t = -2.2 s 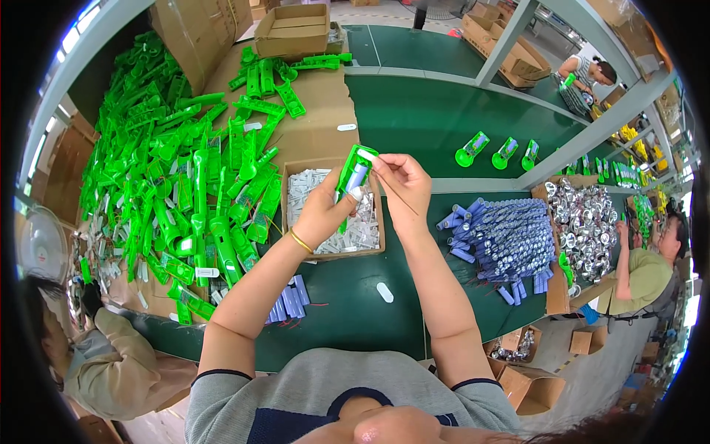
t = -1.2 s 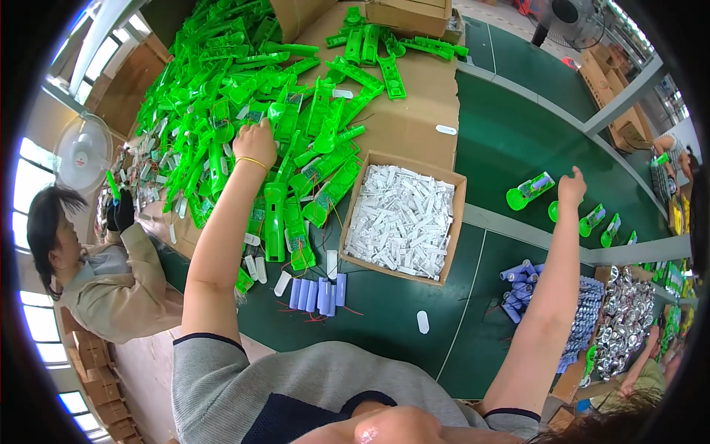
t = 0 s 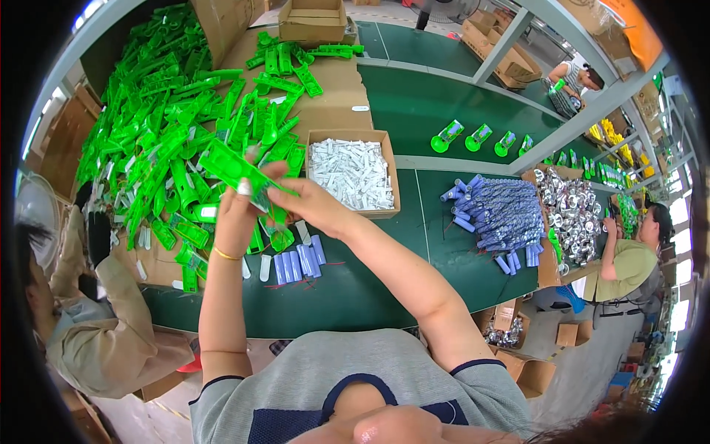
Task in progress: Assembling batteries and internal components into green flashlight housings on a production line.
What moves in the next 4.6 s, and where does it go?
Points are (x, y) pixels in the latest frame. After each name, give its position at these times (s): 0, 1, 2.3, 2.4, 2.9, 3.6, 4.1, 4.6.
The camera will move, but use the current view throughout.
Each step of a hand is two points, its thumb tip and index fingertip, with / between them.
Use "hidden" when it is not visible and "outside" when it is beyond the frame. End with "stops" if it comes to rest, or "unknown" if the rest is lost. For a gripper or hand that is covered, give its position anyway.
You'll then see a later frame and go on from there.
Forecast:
green flashlight housing: (238, 173) (331, 199) (332, 201) (333, 201) (332, 207) (271, 227) (313, 228) (338, 217)
purple battery with wires: (318, 250) hidden hidden hidden hidden (318, 246) (340, 229) (350, 214)
left hand: (247, 178)/(253, 153) (330, 219)/(323, 196) (327, 201)/(345, 197) (321, 201)/(341, 198) (339, 233)/(327, 196) (279, 241)/(280, 225) (315, 249)/(314, 219) (342, 228)/(345, 210)
right hand: (275, 185)/(263, 192) (368, 193)/(367, 181) (360, 210)/(360, 203) (349, 221)/(355, 218) (343, 216)/(350, 189) (321, 254)/(323, 239) (332, 236)/(339, 214) (347, 226)/(356, 198)

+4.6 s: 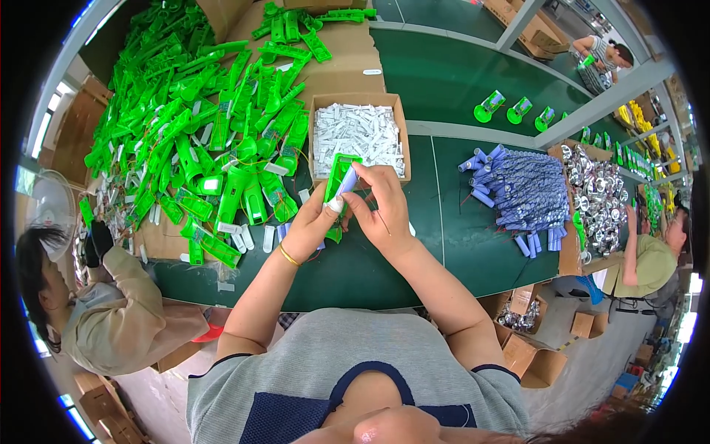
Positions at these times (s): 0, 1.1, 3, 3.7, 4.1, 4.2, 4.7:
green flashlight housing: (488, 107) (488, 107) (488, 107) (488, 107) (488, 107) (488, 107) (508, 96)
green flashlight housing: (338, 186) (301, 150) (387, 107) (418, 85) (426, 90) (434, 92) (441, 96)
purple battery with wires: (494, 101) (494, 101) (494, 101) (494, 101) (494, 101) (494, 101) (512, 91)
purple battery with wires: (347, 183) (303, 140) (391, 109) (429, 76) (438, 76) (445, 80) (447, 85)
small white plastic clip: hidden hidden (405, 93) (434, 63) hidden hidden hidden
left hand: (341, 198)/(347, 178) (308, 152)/(314, 149) (385, 128)/(379, 104) (425, 85)/(422, 89) (436, 86)/(431, 83) (440, 90)/(437, 87) (438, 88)/(436, 72)
right hand: (346, 196)/(355, 166) (377, 128)/(378, 120) (409, 97)/(407, 103) (437, 64)/(441, 71) (445, 67)/(441, 70) (452, 70)/(450, 75) (494, 105)/(516, 108)

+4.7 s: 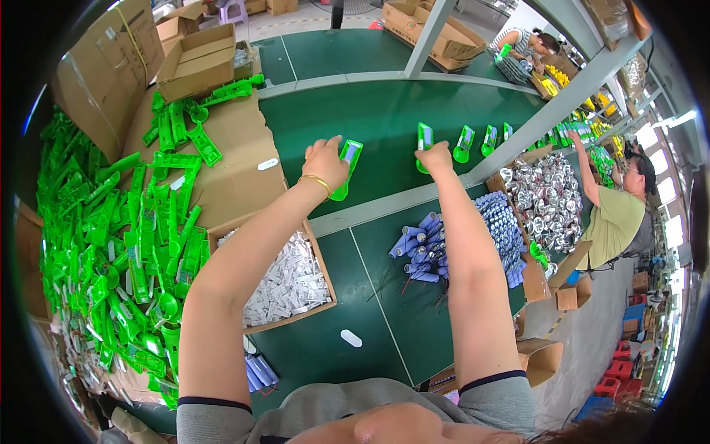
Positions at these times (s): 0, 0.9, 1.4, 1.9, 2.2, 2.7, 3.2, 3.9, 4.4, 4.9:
green flashlight housing: (424, 147) (224, 272) (243, 292) (241, 307) (245, 316) (271, 323) (270, 338) (224, 350) (255, 337) (264, 316)
green flashlight housing: (346, 169) (349, 221) stops
purple battery with wires: (427, 138) (293, 290) (273, 326) (287, 345) (295, 355) (272, 345) (272, 344) (222, 354) (254, 344) (264, 322)
purple battery with wires: (349, 155) (355, 206) stops
small white plastic clip: hidden hidden (305, 422) (305, 422) (305, 422) (305, 422) (305, 422) (295, 396) (288, 368) (303, 326)
left hand: (340, 161)/(335, 140) (249, 291)/(249, 267) (267, 320)/(238, 287) (259, 325)/(251, 300) (258, 334)/(253, 309) (285, 356)/(272, 321) (276, 357)/(278, 342) (228, 367)/(236, 355) (276, 361)/(269, 335) (279, 336)/(278, 323)
right hand: (411, 151)/(436, 144) (273, 249)/(268, 223) (249, 315)/(249, 303) (272, 340)/(272, 335) (295, 338)/(280, 312) (268, 338)/(268, 323) (269, 341)/(275, 296) (305, 392)/(301, 388) (294, 370)/(289, 354) (296, 332)/(299, 326)

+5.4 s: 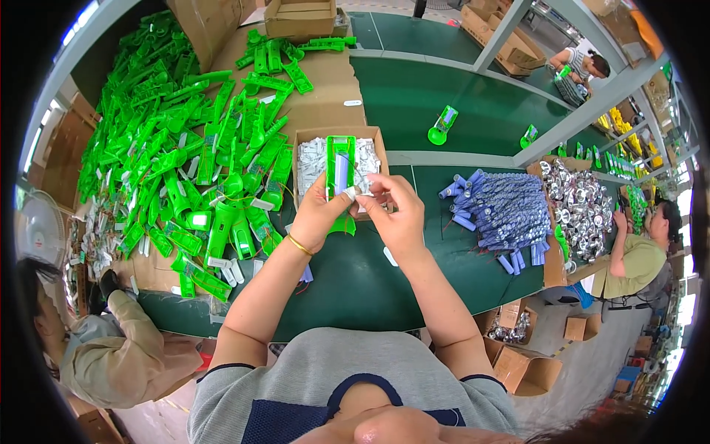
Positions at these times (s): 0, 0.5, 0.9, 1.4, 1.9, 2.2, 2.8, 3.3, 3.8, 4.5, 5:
green flashlight housing: (341, 178) (358, 175) (358, 160) (437, 126) (444, 130) stops
green flashlight housing: hidden hidden hidden hidden (250, 147) (232, 137) (310, 192) (340, 192) (341, 216) (326, 214) (295, 226)
purple battery with wires: (342, 173) (363, 172) (365, 152) (444, 116) (448, 122) stops
small white plastic clip: (365, 185) (368, 148) (367, 128) hidden hidden hidden hidden hidden hidden hidden hidden
left hand: (354, 190)/(356, 173) (366, 186)/(365, 177) (371, 168)/(371, 163) (282, 192)/(269, 171) (264, 162)/(262, 144) (257, 153)/(258, 132) (313, 206)/(315, 186) (334, 221)/(324, 190) (335, 227)/(332, 191) (331, 243)/(312, 205) (300, 242)/(297, 218)
right hand: (364, 197)/(367, 189) (374, 153)/(376, 150) (374, 127)/(374, 120) (446, 100)/(446, 101) (337, 121)/(336, 98) (274, 201)/(271, 172) (366, 167)/(365, 164) (363, 184)/(360, 168) (352, 202)/(344, 193) (337, 225)/(346, 192) (312, 255)/(310, 227)

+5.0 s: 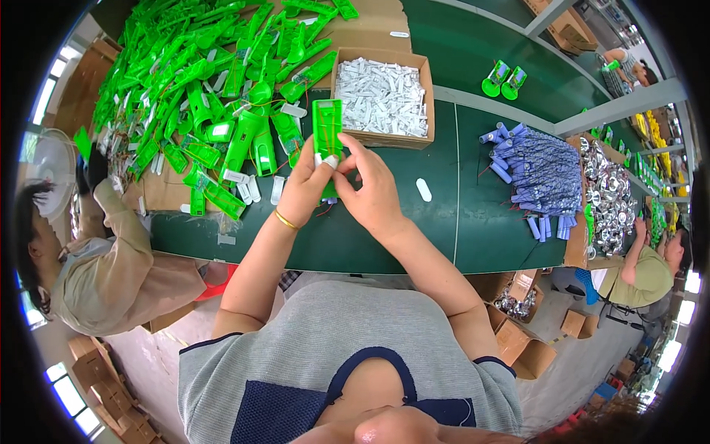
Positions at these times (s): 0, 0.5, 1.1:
green flashlight housing: (327, 139) (291, 142) (358, 148)
purple battery with wires: hidden (343, 175) (372, 150)
left hand: (331, 158)/(330, 133) (299, 160)/(297, 136) (359, 174)/(360, 138)
right hand: (342, 173)/(345, 140) (349, 184)/(347, 164) (371, 159)/(378, 123)

